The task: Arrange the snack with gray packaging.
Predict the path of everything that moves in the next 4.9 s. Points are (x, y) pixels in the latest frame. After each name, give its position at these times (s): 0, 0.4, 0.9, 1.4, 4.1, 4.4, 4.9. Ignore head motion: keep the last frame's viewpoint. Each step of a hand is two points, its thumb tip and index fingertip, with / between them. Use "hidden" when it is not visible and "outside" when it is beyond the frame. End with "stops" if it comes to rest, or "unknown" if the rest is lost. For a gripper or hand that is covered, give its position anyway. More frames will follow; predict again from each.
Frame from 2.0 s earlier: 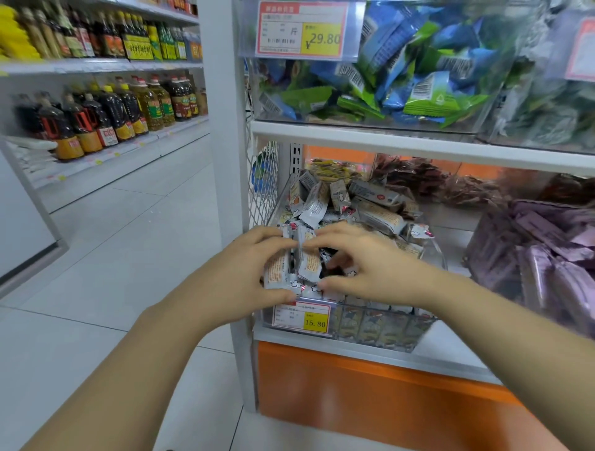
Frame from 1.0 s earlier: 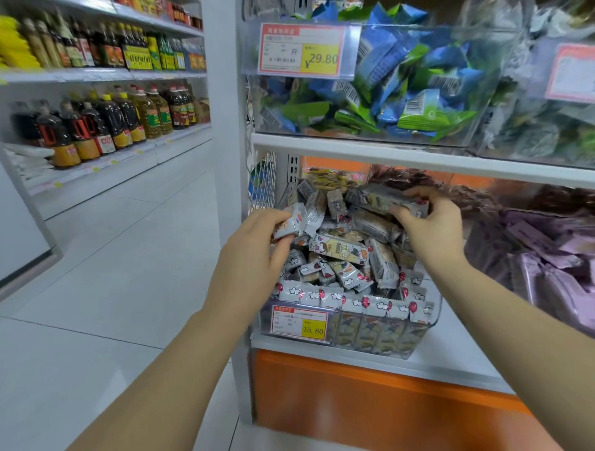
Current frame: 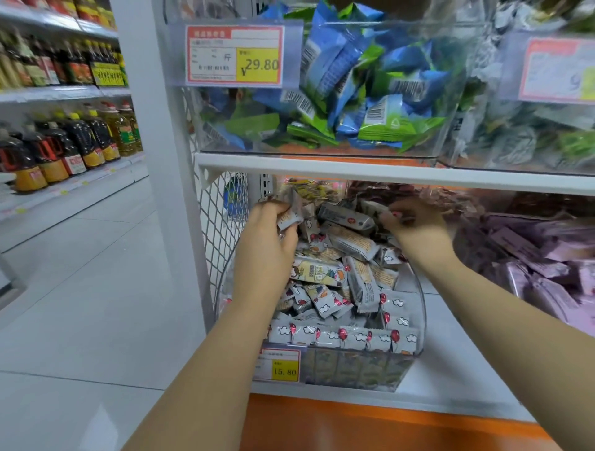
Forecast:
gray snack packet: (289, 214) (260, 215) (261, 225) (255, 231) stops
gray snack packet: hidden hidden hidden (367, 286) (416, 272) (415, 273) (406, 276)
gray snack packet: hidden hidden hidden hidden hidden (314, 282) (327, 282)
left hand: (289, 221)/(285, 204) (259, 220)/(256, 205) (266, 242)/(261, 215) (343, 309)/(354, 289) (315, 300)/(320, 314) (289, 308)/(301, 311) (309, 298)/(325, 291)
right hand: (383, 211)/(390, 205) (387, 228)/(392, 208) (389, 239)/(395, 216) (408, 286)/(400, 269) (422, 270)/(424, 262) (421, 271)/(423, 263) (410, 278)/(413, 258)

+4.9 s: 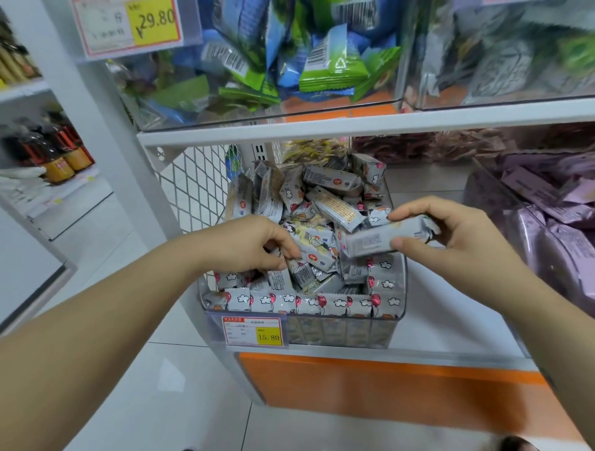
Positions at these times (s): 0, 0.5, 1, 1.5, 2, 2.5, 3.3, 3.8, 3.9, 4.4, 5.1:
gray snack packet: (387, 238) (373, 255) (372, 245) (337, 236) (264, 232) (154, 267) (166, 259) (201, 250) (205, 246) (249, 230) (237, 228)
gray snack packet: (309, 249) (307, 263) (290, 253) (288, 239) (244, 272) (113, 291) (125, 281) (160, 271) (165, 267) (214, 239) (206, 241)
left hand: (292, 267)/(307, 259) (294, 244)/(314, 236) (273, 250)/(281, 230) (304, 268)/(277, 210) (255, 246)/(248, 212) (138, 271)/(123, 239) (153, 263)/(137, 231) (190, 261)/(175, 219) (197, 259)/(182, 216) (246, 235)/(229, 196) (235, 240)/(219, 202)
right hand: (389, 240)/(389, 219) (375, 252)/(373, 223) (381, 238)/(375, 218) (349, 257)/(370, 258) (270, 294)/(259, 268) (238, 266)/(235, 258) (221, 272)/(222, 272) (273, 270)/(259, 264) (274, 273)/(257, 265) (303, 260)/(292, 262) (281, 283)/(260, 277)

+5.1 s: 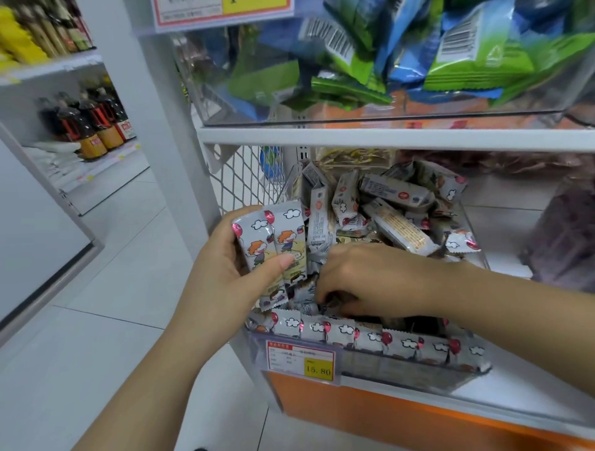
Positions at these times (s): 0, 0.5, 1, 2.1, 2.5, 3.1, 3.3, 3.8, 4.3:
gray snack packet: (290, 242) (289, 243) (288, 242) (287, 247) (281, 246) (279, 249) (278, 243) stops
gray snack packet: (259, 258) (258, 259) (258, 259) (255, 262) (251, 264) (248, 267) (248, 261) stops
gray snack packet: hidden hidden hidden (331, 283) (397, 217) (419, 183) (427, 183) stops
left hand: (291, 258)/(279, 214) (291, 258)/(278, 216) (294, 259)/(278, 213) (288, 261)/(274, 218) (284, 259)/(268, 218) (283, 263)/(265, 219) (281, 259)/(264, 216) (275, 264)/(261, 220) (278, 260)/(261, 217)
right hand: (330, 306)/(306, 295) (325, 300)/(289, 287) (319, 308)/(325, 291) (334, 271)/(317, 261) (415, 219)/(429, 205) (418, 196)/(421, 176) (344, 267)/(329, 257) (313, 296)/(290, 295) (311, 301)/(288, 292)

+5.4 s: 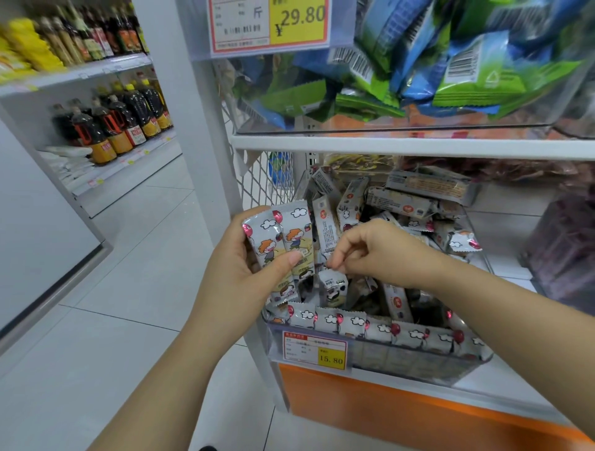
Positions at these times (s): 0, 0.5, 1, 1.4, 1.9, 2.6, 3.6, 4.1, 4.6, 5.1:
gray snack packet: (297, 242) (295, 241) (328, 242) (340, 258) (333, 265) (334, 285) (332, 298) stops
gray snack packet: (270, 256) (268, 256) (299, 253) (311, 256) (304, 263) (319, 279) (306, 294) stops
gray snack packet: (332, 286) (342, 282) (350, 266) (356, 263) (355, 260) (361, 266) hidden hidden hidden hidden
gray snack packet: hidden hidden hidden hidden hidden hidden (436, 262) (343, 246) (226, 258) (223, 260)
left hand: (302, 256)/(284, 214) (297, 255)/(282, 214) (326, 250)/(318, 213) (338, 273)/(335, 218) (330, 271)/(328, 215) (332, 298)/(335, 267) (326, 284)/(336, 270) (343, 240)/(330, 198) (237, 237)/(223, 203) (229, 243)/(218, 216)
right hand: (337, 268)/(331, 271) (336, 293)/(331, 281) (334, 283)/(341, 267) (337, 277)/(334, 256) (342, 279)/(353, 262) (349, 278)/(345, 263) (449, 263)/(486, 257) (367, 265)/(389, 250) (294, 245)/(295, 206) (283, 265)/(282, 244)

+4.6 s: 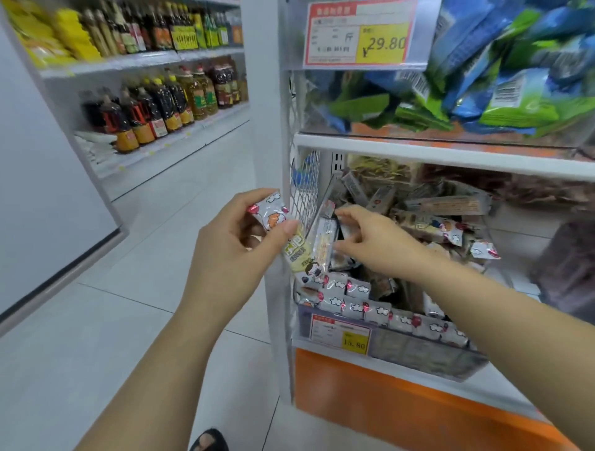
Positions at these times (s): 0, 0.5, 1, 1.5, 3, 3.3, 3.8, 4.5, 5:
gray snack packet: (286, 237) (280, 240) (290, 241) (294, 238) (277, 234) (276, 234) (313, 234) (281, 235) (283, 238)
gray snack packet: (323, 244) (320, 247) (384, 212) (411, 191) hidden hidden hidden hidden hidden
gray snack packet: hidden hidden (351, 232) (351, 232) (346, 220) (350, 219) (426, 191) (414, 193) (414, 193)
left hand: (300, 219)/(287, 191) (286, 226)/(280, 202) (300, 230)/(294, 209) (312, 232)/(298, 209) (288, 225)/(283, 204) (293, 223)/(282, 204) (329, 232)/(318, 207) (293, 227)/(288, 205) (299, 227)/(289, 208)
right hand: (329, 238)/(330, 204) (314, 257)/(314, 237) (397, 221)/(398, 198) (413, 212)/(430, 188) (368, 277)/(343, 247) (362, 254)/(350, 234) (423, 218)/(427, 189) (323, 240)/(328, 215) (332, 239)/(336, 224)

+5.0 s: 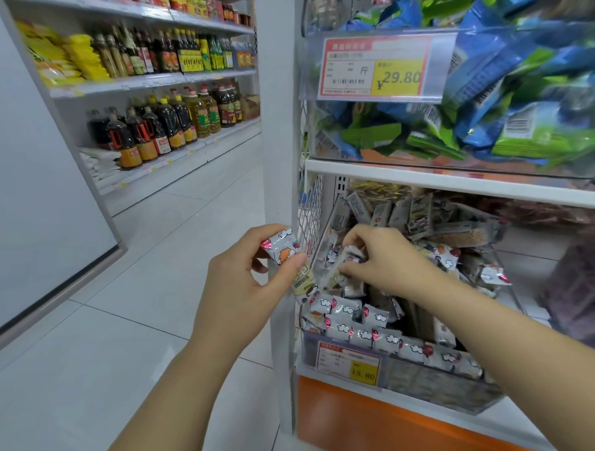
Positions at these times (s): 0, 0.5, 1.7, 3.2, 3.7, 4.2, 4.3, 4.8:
gray snack packet: (292, 264) (306, 266) (264, 291) (290, 301) (263, 294) (267, 288) (270, 288) (272, 287)
gray snack packet: (340, 268) (366, 240) (288, 281) (320, 294) (290, 284) (291, 277) (293, 278) (297, 277)
gray snack packet: hidden hidden (348, 280) (480, 320) (485, 336) stops
left hand: (308, 253)/(298, 233) (318, 262)/(310, 238) (298, 261)/(281, 228) (324, 275)/(308, 235) (297, 267)/(281, 232) (303, 270)/(289, 230) (307, 268)/(292, 231) (307, 272)/(294, 229)
right hand: (338, 262)/(341, 246) (374, 258)/(375, 242) (353, 280)/(327, 266) (476, 365)/(490, 341) (356, 279)/(345, 268) (352, 299)/(327, 291) (353, 299)/(333, 299) (352, 279)/(342, 269)

